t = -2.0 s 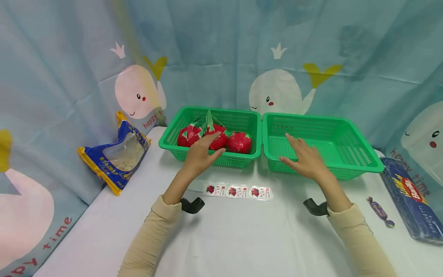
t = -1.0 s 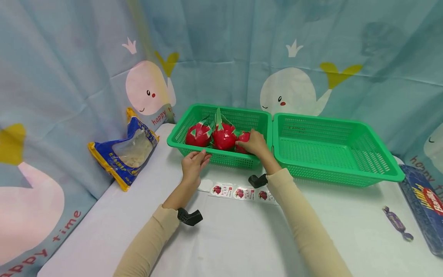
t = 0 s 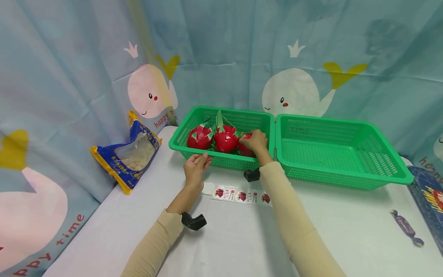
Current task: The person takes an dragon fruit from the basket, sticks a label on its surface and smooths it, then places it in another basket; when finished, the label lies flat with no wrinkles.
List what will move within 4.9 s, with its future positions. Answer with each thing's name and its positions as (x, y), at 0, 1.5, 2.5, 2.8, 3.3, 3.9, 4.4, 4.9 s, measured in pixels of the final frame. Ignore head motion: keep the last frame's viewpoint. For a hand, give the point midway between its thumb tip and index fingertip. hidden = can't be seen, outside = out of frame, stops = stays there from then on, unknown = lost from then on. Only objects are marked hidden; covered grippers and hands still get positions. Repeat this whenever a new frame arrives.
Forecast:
red dragon fruit: (247, 145) (258, 124) (266, 217) (266, 225) (264, 231) stops
white label backing strip: (239, 195) (239, 195) (239, 195) (239, 195) (239, 195) (239, 195) (243, 196) (259, 194)
dragon fruit sticker label: (224, 193) (224, 193) (224, 193) (224, 193) (224, 193) (224, 193) (225, 192) (241, 193)
dragon fruit sticker label: (246, 196) (246, 196) (246, 196) (246, 196) (246, 196) (246, 196) (247, 196) (266, 194)
left hand: (202, 154) (202, 154) (201, 153) (201, 153) (203, 154) (216, 187) (217, 189) (230, 183)
right hand: (242, 135) (258, 112) (259, 205) (257, 216) (251, 227) (262, 192) (264, 198) (285, 196)

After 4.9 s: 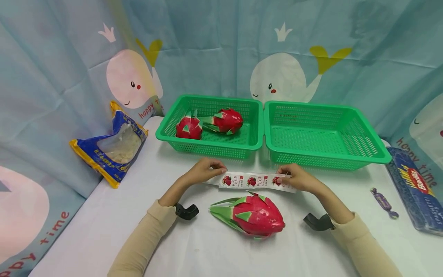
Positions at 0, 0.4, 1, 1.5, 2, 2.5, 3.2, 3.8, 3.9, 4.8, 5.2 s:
dragon fruit sticker label: (233, 181) (238, 179) (251, 179) (253, 175) (261, 163) (260, 166) (264, 191) (267, 211) stops
left hand: (221, 172) (226, 177) (240, 175) (241, 168) (228, 172) (250, 158) (249, 187) (249, 213) (248, 213) (258, 214) (256, 214)
right hand: (274, 181) (276, 183) (242, 173) (245, 171) (256, 155) (253, 159) (265, 187) (265, 206) stops

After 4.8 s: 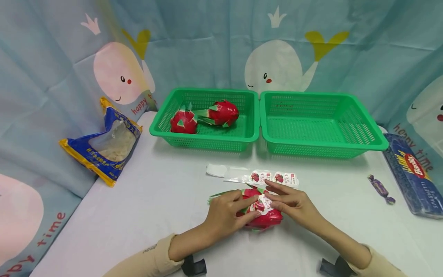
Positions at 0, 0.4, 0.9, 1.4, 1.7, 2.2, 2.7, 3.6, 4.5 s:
red dragon fruit: (259, 211) (260, 210) (260, 211) (253, 209) (256, 203) (318, 127) (338, 125) (337, 133) (337, 133)
dragon fruit sticker label: (261, 205) (262, 205) (264, 206) (261, 206) (268, 201) (332, 126) (346, 119) (349, 132) (349, 132)
left hand: (256, 208) (254, 208) (254, 208) (239, 196) (197, 142) (186, 139) stops
right hand: (264, 202) (265, 198) (265, 200) (245, 201) (253, 197) (321, 121) (344, 118) (318, 105) (223, 101)

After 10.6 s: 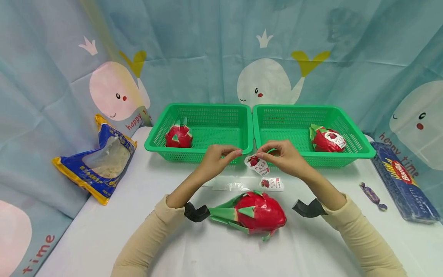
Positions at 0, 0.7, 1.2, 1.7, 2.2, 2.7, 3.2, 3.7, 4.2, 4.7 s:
dragon fruit sticker label: (258, 164) (258, 170) (271, 207) (270, 208) (270, 208) (269, 208) (268, 208) (267, 208) (261, 206) (262, 203)
left hand: (239, 157) (246, 167) (255, 209) (256, 208) (262, 213) (261, 214) (259, 214) (248, 194) (197, 155) (195, 153)
right hand: (253, 158) (264, 168) (271, 198) (266, 196) (273, 203) (269, 201) (269, 200) (269, 194) (243, 205) (245, 202)

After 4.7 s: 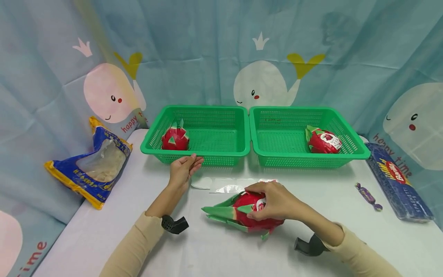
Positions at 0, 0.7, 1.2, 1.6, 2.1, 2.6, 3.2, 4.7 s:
red dragon fruit: (253, 212) (291, 133) (300, 138) (298, 142) stops
red dragon fruit: (175, 139) (175, 139) (175, 139) (175, 139) (175, 139) (175, 139) (175, 141) (211, 129)
dragon fruit sticker label: (260, 205) (301, 130) (302, 137) (302, 141) (298, 140) (301, 143) stops
left hand: (192, 155) (192, 156) (192, 156) (192, 156) (191, 156) (176, 155) stops
right hand: (243, 204) (292, 118) (302, 126) (299, 133) (295, 132) (245, 115) (178, 130) (208, 117)

